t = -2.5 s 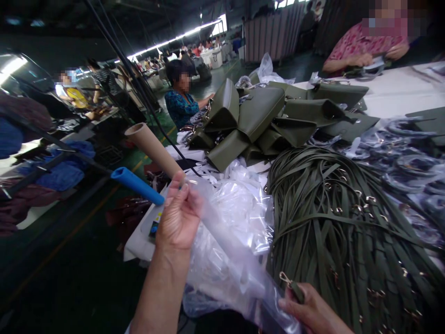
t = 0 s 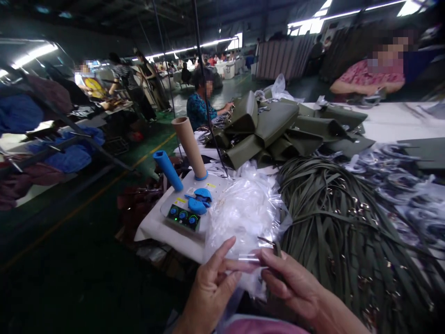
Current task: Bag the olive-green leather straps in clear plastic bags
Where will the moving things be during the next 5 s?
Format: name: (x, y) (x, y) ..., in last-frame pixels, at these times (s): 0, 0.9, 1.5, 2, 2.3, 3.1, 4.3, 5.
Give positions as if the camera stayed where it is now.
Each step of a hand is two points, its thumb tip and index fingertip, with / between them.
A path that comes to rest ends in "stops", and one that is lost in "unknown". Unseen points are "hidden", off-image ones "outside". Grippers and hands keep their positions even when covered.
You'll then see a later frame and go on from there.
olive-green leather strap with metal clasps: (277, 249) (292, 256) (296, 261) (289, 249) (287, 281) (282, 301) (282, 263) (273, 279)
long clear plastic sleeve bag: (245, 263) (259, 273) (273, 276) (261, 281) (254, 291) (249, 287) (258, 280) (258, 285)
left hand: (241, 275)/(236, 241) (266, 272)/(260, 276) (282, 276)/(274, 287) (267, 283)/(261, 281) (259, 304)/(252, 291) (257, 293)/(249, 284) (258, 278)/(255, 284) (274, 285)/(269, 287)
right hand: (264, 249)/(257, 263) (264, 260)/(275, 275) (279, 261)/(276, 269) (290, 256)/(285, 267) (295, 290)/(308, 301) (291, 303)/(302, 306) (289, 264)/(292, 274) (280, 287)/(284, 288)

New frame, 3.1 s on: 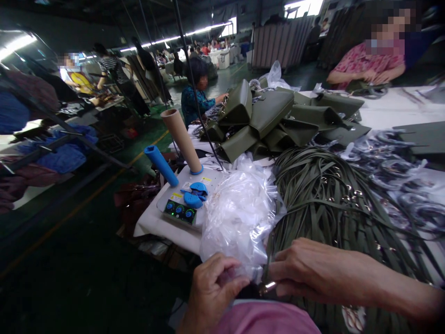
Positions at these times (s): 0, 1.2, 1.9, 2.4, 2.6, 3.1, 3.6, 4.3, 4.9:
olive-green leather strap with metal clasps: (271, 287) (272, 251) (263, 267) (268, 255) (270, 259) (264, 263) (234, 269) (241, 263) (244, 268)
long clear plastic sleeve bag: (240, 276) (249, 268) (249, 273) (232, 279) (240, 278) (245, 272) (209, 290) (221, 275) (236, 279)
left hand: (248, 281)/(241, 273) (249, 266)/(247, 272) (264, 272)/(260, 274) (242, 266)/(240, 271) (251, 270)/(248, 271) (255, 278)/(254, 273) (224, 260)/(228, 262) (230, 273)/(228, 250) (252, 292)/(247, 248)
right hand: (279, 288)/(290, 291) (278, 252)/(281, 261) (269, 274)/(274, 274) (287, 254)/(288, 260) (289, 259)/(300, 266) (284, 262)/(290, 266) (276, 287)/(252, 259) (268, 266)/(270, 264) (261, 261)/(268, 266)

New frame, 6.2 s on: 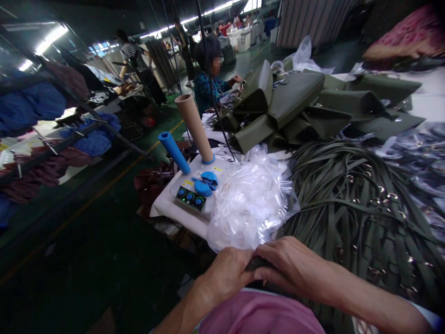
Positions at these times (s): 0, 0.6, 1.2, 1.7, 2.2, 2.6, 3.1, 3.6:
olive-green leather strap with metal clasps: (256, 263) (257, 261) (251, 271) (248, 251) (253, 252) (244, 255) (241, 260) (205, 243)
long clear plastic sleeve bag: (247, 267) (248, 264) (247, 271) (238, 256) (243, 256) (238, 258) (237, 263) (198, 243)
left hand: (263, 274)/(258, 273) (266, 280)/(257, 279) (270, 302)/(256, 232) (242, 260)/(241, 252) (246, 261)/(253, 248) (257, 265)/(253, 275) (251, 266)/(246, 229) (207, 256)/(203, 254)
right hand: (261, 272)/(265, 268) (276, 271)/(270, 269) (255, 277)/(253, 276) (266, 259)/(258, 249) (255, 262)/(254, 253) (265, 264)/(254, 256) (239, 253)/(241, 260) (210, 238)/(222, 246)

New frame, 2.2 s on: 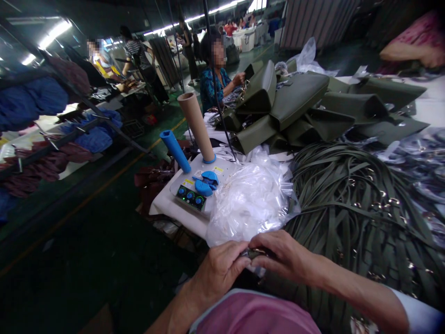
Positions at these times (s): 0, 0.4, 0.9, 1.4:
olive-green leather strap with metal clasps: (254, 253) (245, 256) (241, 261) (205, 242)
long clear plastic sleeve bag: (243, 257) (238, 259) (237, 264) (198, 242)
left hand: (246, 262)/(253, 249) (257, 267)/(253, 277) (252, 268)/(248, 230) (207, 256)/(203, 253)
right hand: (255, 264)/(254, 254) (265, 266)/(254, 258) (239, 254)/(241, 261) (211, 238)/(223, 246)

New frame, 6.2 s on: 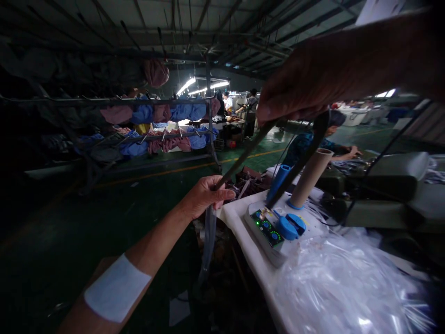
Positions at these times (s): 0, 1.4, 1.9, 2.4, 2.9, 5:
olive-green leather strap with metal clasps: (243, 158) (216, 181) (218, 170) (248, 181) (284, 221) (316, 203)
long clear plastic sleeve bag: (208, 239) (214, 200) (217, 191) (244, 209) (287, 253) (319, 205)
left hand: (235, 195)/(218, 195) (241, 131)/(239, 146) (200, 167)/(214, 181) (241, 132)/(246, 137) (252, 184)/(257, 191) (324, 215)/(330, 210)

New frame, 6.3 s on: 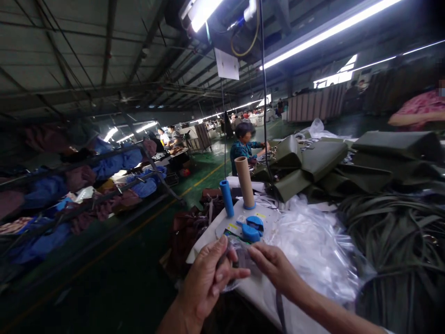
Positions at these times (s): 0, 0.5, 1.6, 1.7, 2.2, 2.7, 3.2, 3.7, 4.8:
olive-green leather strap with metal clasps: (240, 250) (246, 248) (229, 254) (225, 251) (224, 235) (255, 260) (230, 258) (236, 249) (226, 263)
long clear plastic sleeve bag: (240, 258) (248, 251) (229, 258) (225, 255) (227, 244) (257, 262) (232, 262) (237, 251) (228, 268)
left hand: (226, 237)/(235, 259) (219, 237)/(231, 245) (226, 233)/(230, 266) (215, 225)/(225, 255) (194, 211)/(209, 210) (255, 272)/(254, 257) (208, 238)/(224, 247) (244, 259)/(243, 256) (206, 251)/(223, 269)
right hand: (250, 244)/(254, 261) (264, 267)/(264, 266) (240, 263)/(228, 260) (234, 273)/(231, 249) (265, 301)/(255, 290) (289, 275)/(296, 301) (258, 279)/(247, 305) (271, 302)/outside (270, 274)/(279, 297)

